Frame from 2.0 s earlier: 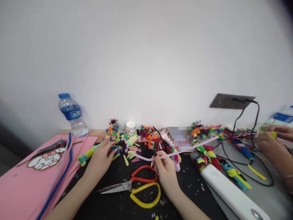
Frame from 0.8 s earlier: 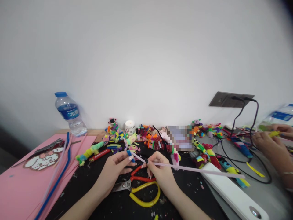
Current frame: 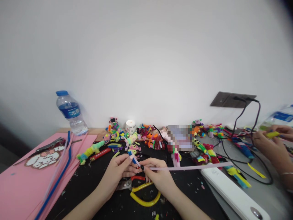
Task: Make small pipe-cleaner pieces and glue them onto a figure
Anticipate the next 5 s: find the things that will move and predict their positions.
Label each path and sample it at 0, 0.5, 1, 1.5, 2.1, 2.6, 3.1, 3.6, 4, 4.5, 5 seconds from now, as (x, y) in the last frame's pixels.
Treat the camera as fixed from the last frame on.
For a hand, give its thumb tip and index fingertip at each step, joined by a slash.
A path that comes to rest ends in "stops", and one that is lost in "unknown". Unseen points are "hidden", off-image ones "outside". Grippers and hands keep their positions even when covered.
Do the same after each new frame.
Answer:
light pink pipe cleaner: (174, 169) (173, 169) (173, 168) (173, 169) (174, 172) (160, 156) (143, 163) (149, 161) (157, 156) (153, 159) (153, 162)
short blue pipe-cleaner piece: (132, 158) (131, 157) (130, 156) (130, 157) (129, 158) (137, 171) (138, 191) (137, 178) (126, 156) (119, 163) (119, 163)
left hand: (135, 156)/(136, 163) (138, 160)/(139, 165) (138, 159)/(138, 165) (138, 160)/(138, 166) (139, 162)/(133, 171) (145, 181)/(139, 185) (142, 206)/(135, 211) (142, 191)/(136, 197) (129, 158)/(120, 170) (140, 173)/(136, 179) (139, 173)/(138, 180)
right hand: (143, 168)/(139, 167) (144, 168)/(139, 168) (143, 169)/(139, 168) (143, 169)/(138, 169) (141, 172)/(141, 178) (146, 164)/(149, 175) (138, 183)/(142, 191) (143, 171)/(147, 178) (154, 154)/(156, 163) (146, 163)/(147, 172) (144, 166)/(146, 174)

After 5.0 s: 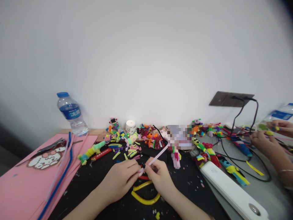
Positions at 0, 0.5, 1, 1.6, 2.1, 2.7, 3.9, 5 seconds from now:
light pink pipe cleaner: (153, 161) (160, 162) (163, 165) (162, 165) (161, 166) (156, 174) (153, 179) (145, 170)
left hand: (139, 172)/(139, 178) (140, 172)/(141, 181) (142, 177)/(138, 185) (140, 166)/(134, 178) (140, 165)/(139, 165) (134, 156)/(132, 156) (140, 161)/(139, 169) (145, 193)/(137, 205)
right hand: (144, 165)/(146, 173) (147, 163)/(152, 174) (142, 170)/(147, 181) (147, 163)/(151, 172) (145, 165)/(148, 173) (145, 168)/(147, 179) (141, 173)/(142, 185) (141, 174)/(145, 185)

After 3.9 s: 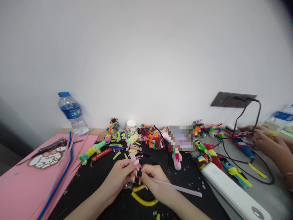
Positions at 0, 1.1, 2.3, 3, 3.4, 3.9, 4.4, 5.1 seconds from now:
light pink pipe cleaner: (153, 180) (146, 171) (149, 165) (150, 166) (147, 171) (145, 174) (143, 176) (143, 176)
left hand: (140, 162)/(139, 170) (145, 194)/(137, 207) (140, 174)/(143, 177) (141, 172)/(145, 176) (145, 181)/(139, 192) (147, 182)/(144, 192) (147, 183)/(142, 193) (145, 182)/(142, 189)
right hand: (141, 174)/(142, 186) (141, 175)/(146, 186) (148, 161)/(149, 174) (145, 164)/(146, 176) (146, 166)/(149, 177) (146, 166)/(151, 178) (145, 169)/(148, 182) (143, 170)/(145, 176)

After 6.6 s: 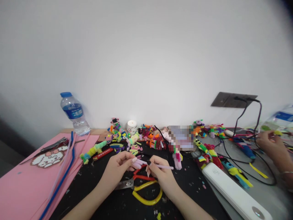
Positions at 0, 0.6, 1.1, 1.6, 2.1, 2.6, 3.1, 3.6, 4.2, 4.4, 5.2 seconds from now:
light pink pipe cleaner: (141, 163) (138, 161) (135, 161) (139, 172) (141, 185) (147, 166) (145, 166) (143, 168) (144, 170) (144, 170) (142, 166)
left hand: (137, 158)/(136, 159) (137, 156)/(138, 167) (141, 160)/(141, 169) (147, 179)/(142, 186) (145, 200)/(140, 209) (145, 173)/(144, 178) (140, 171)/(143, 178) (137, 165)/(143, 156) (140, 167)/(144, 167) (138, 167)/(144, 170) (141, 163)/(144, 172)
right hand: (148, 163)/(149, 172) (145, 166)/(146, 178) (144, 169)/(145, 181) (150, 160)/(154, 173) (142, 178)/(147, 187) (150, 158)/(153, 170) (148, 160)/(149, 174) (146, 164)/(146, 176) (147, 162)/(149, 172) (146, 164)/(147, 171) (143, 165)/(145, 164)

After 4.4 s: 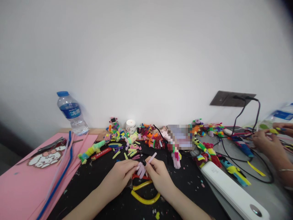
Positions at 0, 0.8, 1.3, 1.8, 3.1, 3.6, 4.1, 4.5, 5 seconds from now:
light pink pipe cleaner: (142, 169) (140, 165) (140, 167) (140, 170) (139, 161) (141, 169) (141, 173) (140, 173) (137, 169)
left hand: (136, 167)/(142, 169) (139, 163)/(143, 171) (137, 161)/(142, 158) (139, 161)/(137, 168) (138, 161)/(139, 169) (140, 169)/(142, 175) (141, 170)/(140, 179) (139, 173)/(137, 180) (138, 167)/(134, 177)
right hand: (145, 163)/(145, 171) (141, 165)/(144, 163) (144, 166)/(143, 163) (145, 169)/(143, 164) (148, 160)/(144, 158) (143, 164)/(146, 170) (146, 161)/(149, 166) (142, 168)/(144, 173) (145, 164)/(147, 171)

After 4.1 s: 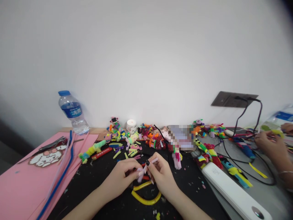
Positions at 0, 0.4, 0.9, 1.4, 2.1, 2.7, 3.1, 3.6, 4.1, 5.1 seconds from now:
light pink pipe cleaner: (142, 173) (140, 173) (138, 170) (140, 173) (138, 171) (138, 170) (139, 170) (138, 170) (139, 164) (132, 160)
left hand: (142, 170)/(141, 180) (140, 173)/(138, 181) (139, 167)/(134, 178) (141, 169)/(141, 164) (139, 166)/(140, 165) (138, 164)/(139, 166) (139, 164)/(139, 166) (135, 163)/(137, 167) (142, 166)/(144, 169) (140, 162)/(137, 170)
right hand: (147, 161)/(150, 167) (143, 168)/(145, 174) (146, 164)/(148, 171) (146, 163)/(145, 169) (146, 166)/(141, 171) (144, 166)/(141, 172) (144, 166)/(139, 165) (144, 166)/(141, 166) (146, 164)/(146, 164) (141, 174)/(138, 173)

